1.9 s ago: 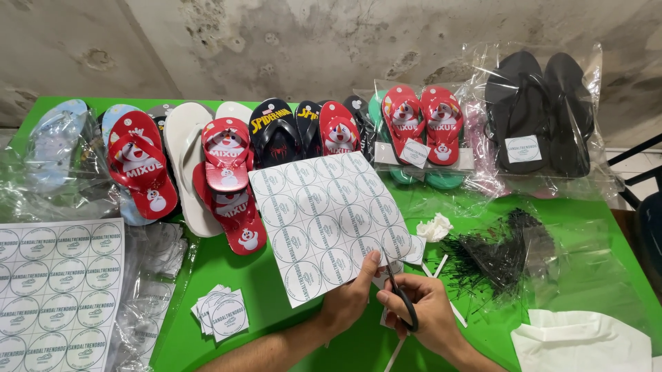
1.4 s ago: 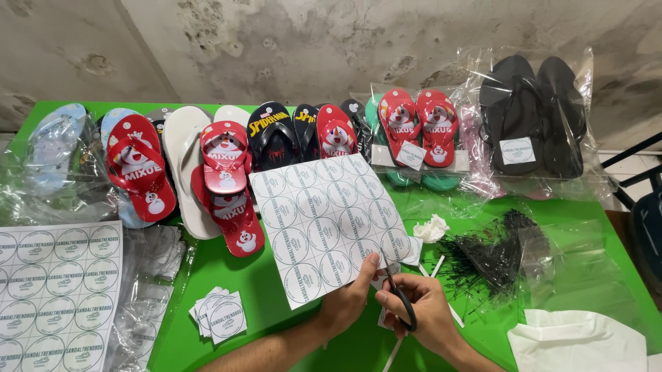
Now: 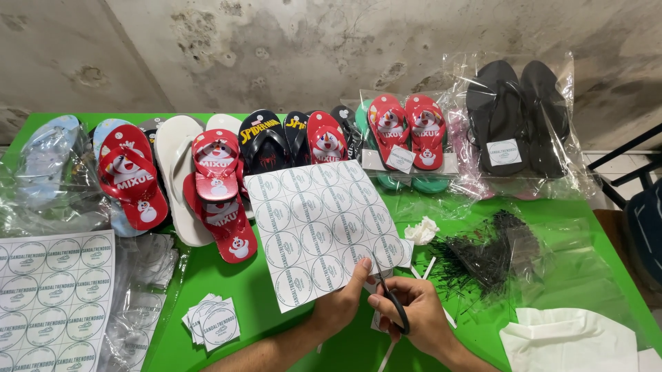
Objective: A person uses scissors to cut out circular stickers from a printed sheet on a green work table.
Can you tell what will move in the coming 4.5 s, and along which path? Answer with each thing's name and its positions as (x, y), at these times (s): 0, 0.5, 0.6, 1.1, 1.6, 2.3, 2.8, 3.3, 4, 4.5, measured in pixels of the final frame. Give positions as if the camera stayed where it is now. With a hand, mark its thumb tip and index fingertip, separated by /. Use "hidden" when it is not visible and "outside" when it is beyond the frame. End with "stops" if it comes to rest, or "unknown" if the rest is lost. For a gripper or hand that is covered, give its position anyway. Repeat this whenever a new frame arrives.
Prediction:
left hand: (367, 261)/(372, 283) (367, 262)/(373, 280) (367, 262)/(373, 283) (368, 263)/(374, 284) (369, 264)/(374, 278) (370, 266)/(364, 242) (371, 267)/(364, 241) (372, 267)/(365, 242) (372, 267)/(374, 248) (373, 267)/(375, 281)

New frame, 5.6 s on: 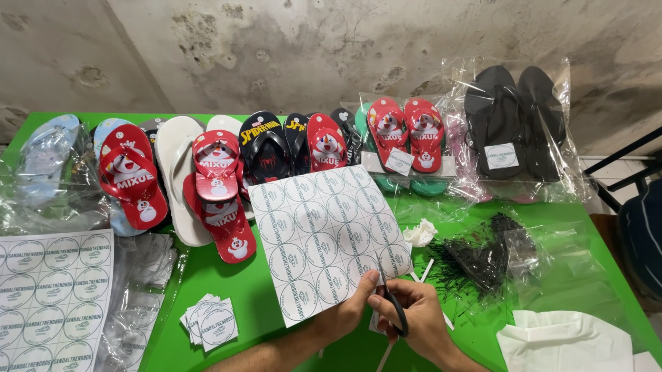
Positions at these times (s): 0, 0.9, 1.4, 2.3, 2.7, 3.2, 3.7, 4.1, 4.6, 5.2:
white printed sticker sheet: (330, 240) (332, 239) (316, 219) (370, 220) (364, 214) (369, 207) stops
black-handled scissors: (389, 297) (389, 295) (383, 311) (428, 273) (409, 270) (385, 298) (388, 295) stops
left hand: (378, 272)/(377, 303) (375, 273)/(376, 291) (347, 261)/(337, 293) (362, 262)/(368, 238) (362, 251)/(363, 243) (357, 244)/(348, 235) (355, 242)/(346, 231) (362, 248)/(347, 234) stops
right hand: (370, 299)/(372, 305) (370, 299)/(374, 305) (362, 319)/(368, 318) (402, 264)/(413, 251) (386, 273)/(400, 268) (365, 309)/(374, 307) (368, 304)/(375, 306) (368, 296)/(374, 300) stops

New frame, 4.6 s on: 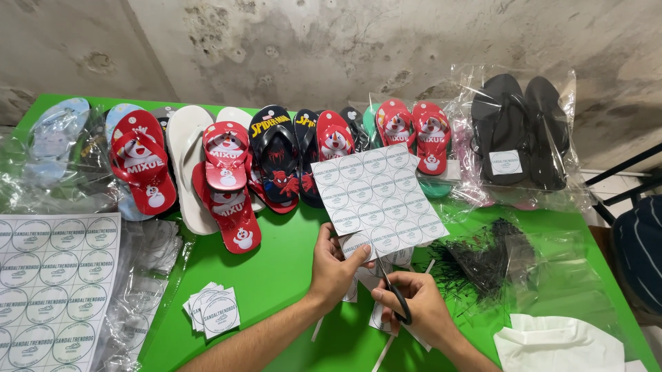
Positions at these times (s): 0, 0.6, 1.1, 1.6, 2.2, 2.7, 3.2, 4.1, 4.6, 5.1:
white printed sticker sheet: (376, 204) (376, 203) (375, 204) (377, 205) (377, 207) (378, 208) (380, 210) (382, 214) stops
left hand: (368, 246)/(352, 230) (368, 246)/(353, 231) (368, 248)/(354, 231) (369, 249)/(353, 235) (368, 251)/(356, 235) (369, 253)/(358, 235) (369, 253)/(359, 235) (372, 257)/(362, 237) stops

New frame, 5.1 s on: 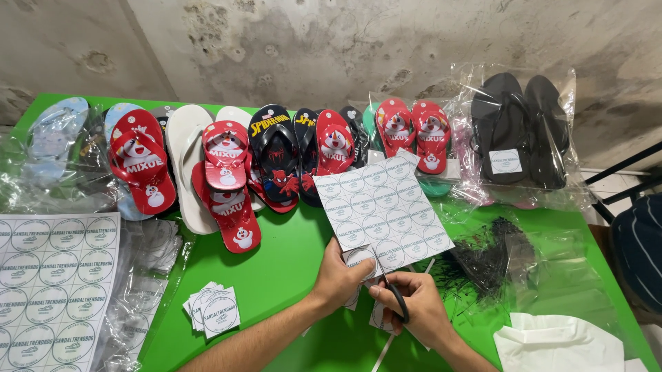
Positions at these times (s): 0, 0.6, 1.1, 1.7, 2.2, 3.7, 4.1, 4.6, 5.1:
white printed sticker sheet: (382, 218) (382, 219) (380, 219) (379, 219) (379, 220) (378, 219) (375, 214) (374, 213) (342, 199)
black-handled scissors: (389, 285) (389, 285) (390, 287) (390, 288) (390, 288) (387, 293) (387, 298) (387, 306) (388, 294)
left hand: (371, 260)/(363, 237) (371, 262)/(370, 242) (357, 240)/(359, 231) (363, 242)/(366, 254) (364, 242)/(369, 253) (360, 242)/(353, 259) (371, 248)/(368, 253) (378, 255)/(384, 243) (353, 240)/(358, 245)
right hand: (370, 289)/(375, 297) (370, 291)/(375, 296) (368, 291)/(375, 299) (369, 293)/(373, 296) (369, 292)/(373, 297) (366, 297)/(374, 302) (368, 307)/(376, 307) (364, 314)/(373, 314) (367, 301)/(374, 303)

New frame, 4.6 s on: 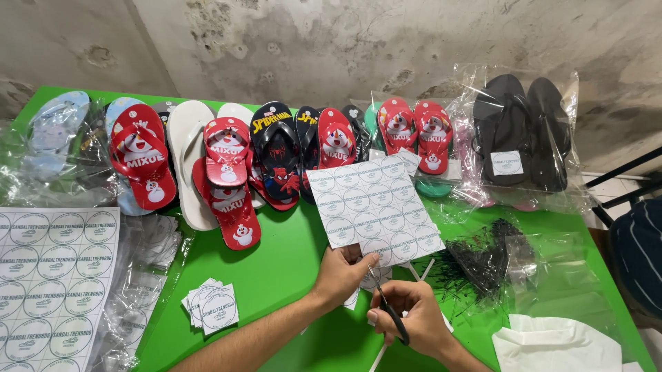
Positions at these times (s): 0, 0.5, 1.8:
white printed sticker sheet: (374, 212) (343, 197) (347, 204)
black-handled scissors: (387, 306) (388, 294) (389, 289)
left hand: (378, 254)/(384, 243) (353, 239)/(358, 244) (362, 251)/(368, 255)
right hand: (364, 313)/(372, 313) (366, 300)/(373, 302) (370, 292)/(375, 297)

